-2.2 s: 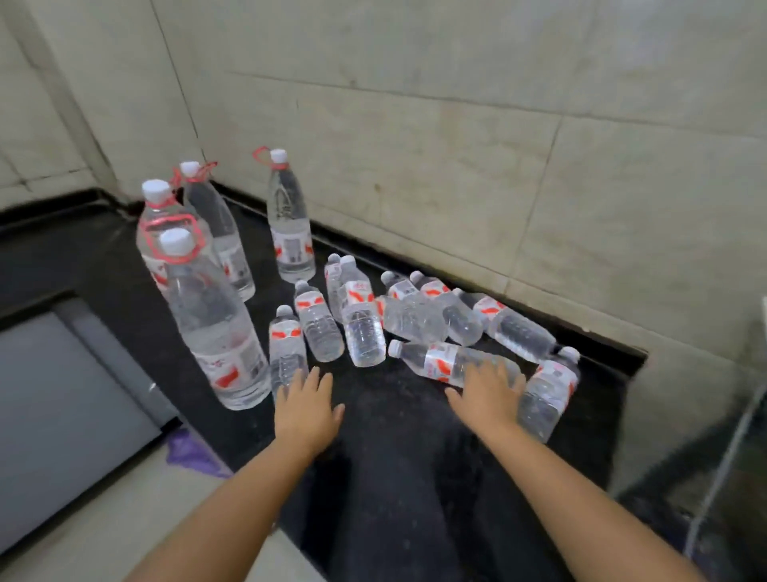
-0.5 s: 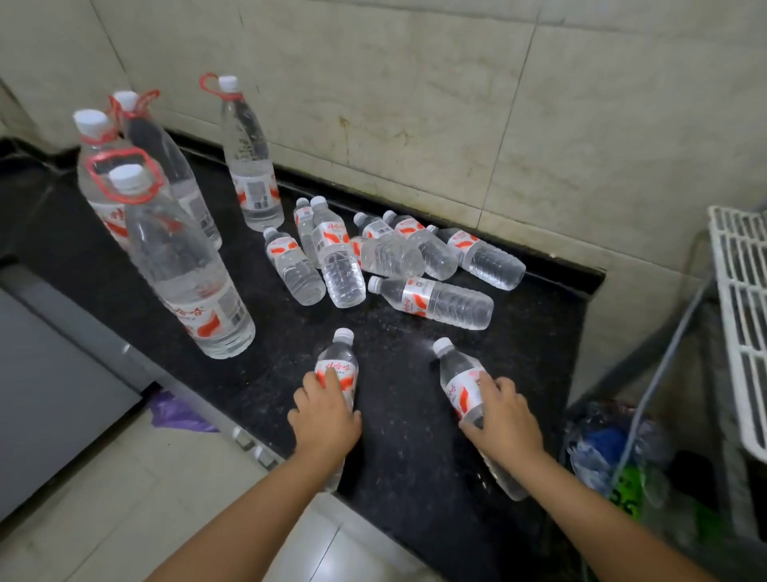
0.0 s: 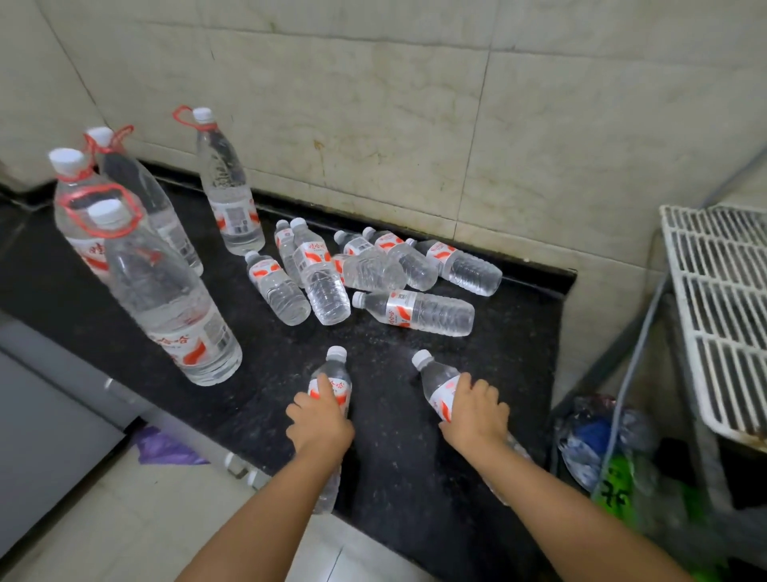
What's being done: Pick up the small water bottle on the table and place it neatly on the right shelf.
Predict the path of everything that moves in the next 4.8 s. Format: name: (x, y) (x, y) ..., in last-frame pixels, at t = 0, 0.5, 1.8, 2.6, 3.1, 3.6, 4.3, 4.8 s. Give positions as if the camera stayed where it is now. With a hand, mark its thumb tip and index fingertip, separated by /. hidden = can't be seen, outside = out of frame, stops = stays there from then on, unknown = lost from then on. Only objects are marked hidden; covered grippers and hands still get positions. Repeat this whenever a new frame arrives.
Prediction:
small clear water bottle: (327, 420) (402, 281) outside outside outside outside outside outside
small clear water bottle: (465, 420) (543, 285) outside outside outside outside outside outside
left hand: (346, 414)/(314, 370) (416, 282)/(376, 232) outside outside outside outside (468, 340)/(436, 316) (341, 296)/(319, 278)
right hand: (436, 417)/(466, 369) (497, 268)/(542, 227) outside outside outside outside (585, 261)/(572, 235) (398, 321)/(411, 286)

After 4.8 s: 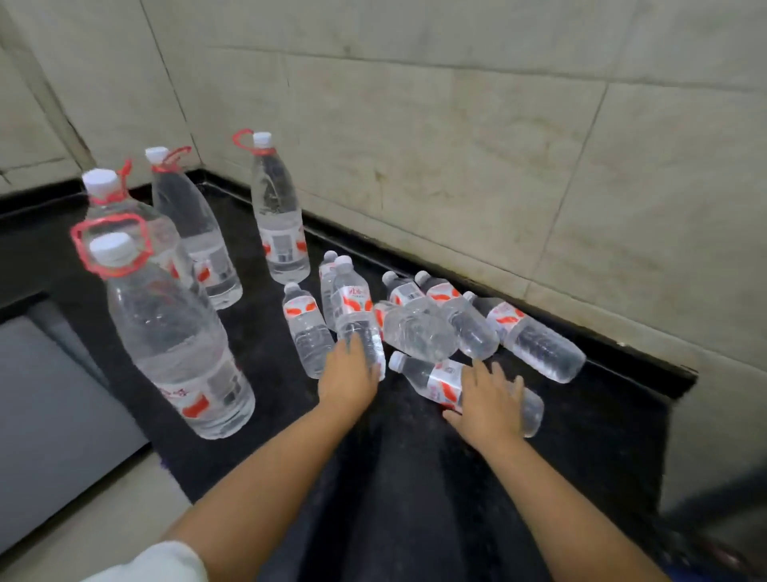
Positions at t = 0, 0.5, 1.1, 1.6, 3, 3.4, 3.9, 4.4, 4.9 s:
small clear water bottle: (356, 318) (363, 330) (337, 541) (344, 535) hidden hidden hidden hidden outside
small clear water bottle: (467, 391) (468, 393) (483, 575) outside hidden hidden hidden hidden hidden
left hand: (375, 361)/(353, 334) (390, 360)/(342, 315) outside/(305, 506) (365, 565)/(325, 508) unknown
right hand: (440, 406)/(463, 361) (437, 398)/(458, 352) outside/(484, 514) outside/(486, 540) unknown

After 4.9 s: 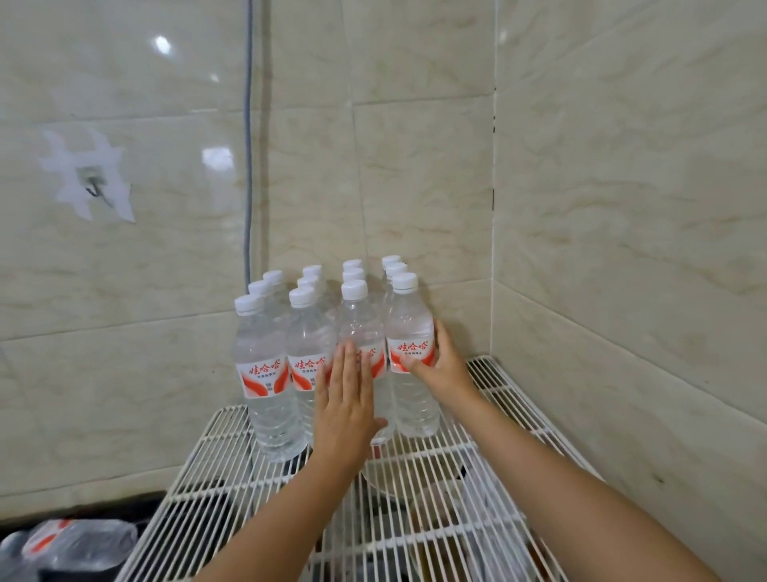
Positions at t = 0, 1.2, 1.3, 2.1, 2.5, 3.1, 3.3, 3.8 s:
left hand: (384, 450)/(357, 339) outside outside outside outside outside outside outside
right hand: (391, 355)/(412, 317) outside outside outside outside outside outside outside

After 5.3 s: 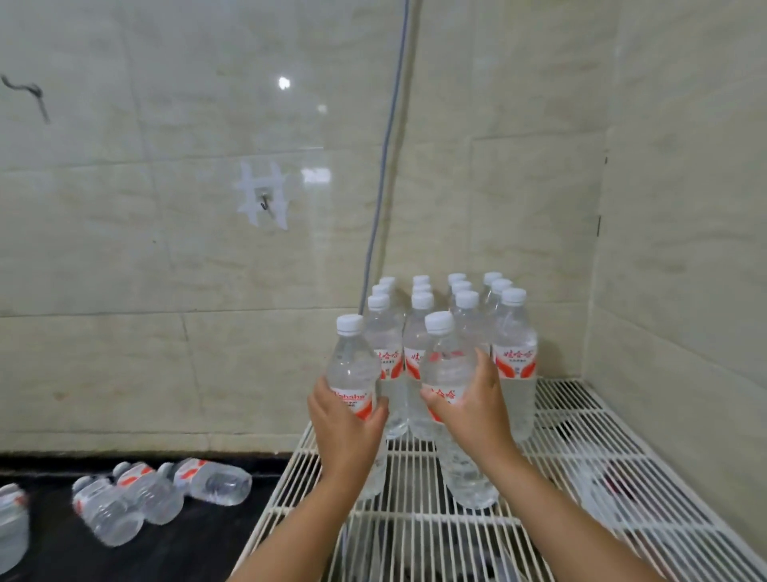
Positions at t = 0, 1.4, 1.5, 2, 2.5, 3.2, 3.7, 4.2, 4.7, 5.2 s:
small clear water bottle: (356, 406) (355, 399) (359, 396) (383, 385) stops
small clear water bottle: (455, 408) (463, 406) (453, 405) (438, 388) (426, 387) stops
left hand: (386, 398)/(328, 372) (379, 390)/(326, 378) (383, 384)/(328, 377) (409, 375)/(351, 367) (401, 401)/(362, 368) (406, 401)/(364, 367) (324, 387)/(300, 355) (41, 536)/(10, 507) (75, 520)/(71, 501) (163, 485)/(161, 469)
right hand: (417, 388)/(466, 339) (430, 399)/(481, 348) (420, 395)/(466, 346) (422, 380)/(443, 339) (421, 401)/(436, 356) (423, 400)/(444, 364) (375, 386)/(387, 361) (121, 459)/(134, 422) (155, 495)/(176, 463) (199, 498)/(212, 463)

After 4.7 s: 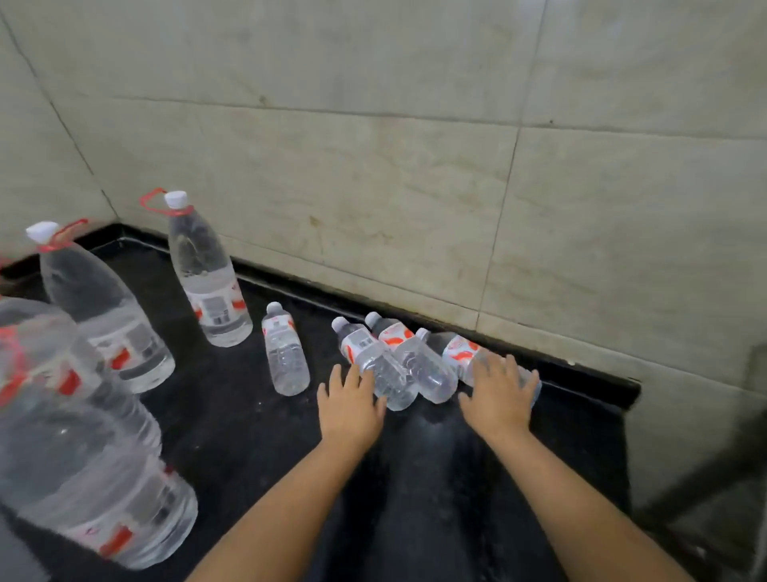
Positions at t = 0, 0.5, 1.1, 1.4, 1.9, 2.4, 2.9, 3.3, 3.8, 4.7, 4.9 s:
small clear water bottle: (413, 358) (411, 354) (444, 454) outside outside outside (643, 484) hidden hidden hidden hidden
small clear water bottle: (479, 365) (477, 366) (510, 468) outside outside outside outside hidden hidden hidden hidden
left hand: (384, 389)/(370, 359) (442, 361)/(429, 337) (487, 505)/(468, 452) outside outside outside (654, 534)/(546, 426) unknown
right hand: (461, 385)/(476, 350) (482, 388)/(491, 350) (510, 523)/(537, 472) outside outside outside outside unknown

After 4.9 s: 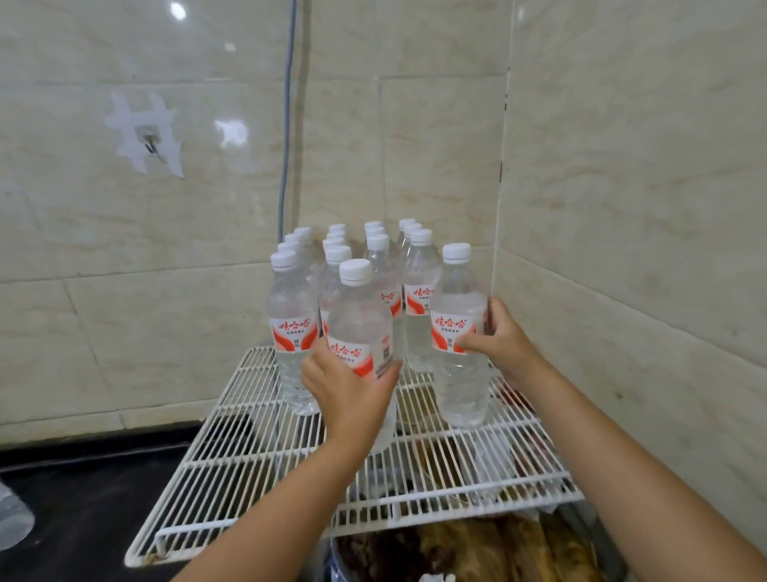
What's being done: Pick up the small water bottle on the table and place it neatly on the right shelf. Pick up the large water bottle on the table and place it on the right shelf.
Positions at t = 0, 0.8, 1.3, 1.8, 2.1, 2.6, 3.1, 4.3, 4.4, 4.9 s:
small clear water bottle: (362, 355) (401, 325) (396, 319) (392, 318) (390, 317) (389, 318) hidden hidden hidden hidden
small clear water bottle: (459, 335) (471, 323) (442, 317) (437, 317) (434, 316) (432, 314) hidden hidden hidden hidden
left hand: (402, 360)/(327, 328) (428, 316)/(372, 297) (415, 398)/(396, 299) (396, 416)/(382, 303) (399, 417)/(384, 303) (267, 412)/(246, 366) outside outside outside unknown
right hand: (449, 344)/(460, 297) (444, 336)/(482, 291) (416, 336)/(445, 289) (429, 353)/(436, 319) (426, 352)/(439, 323) (327, 393)/(330, 356) outside outside outside outside

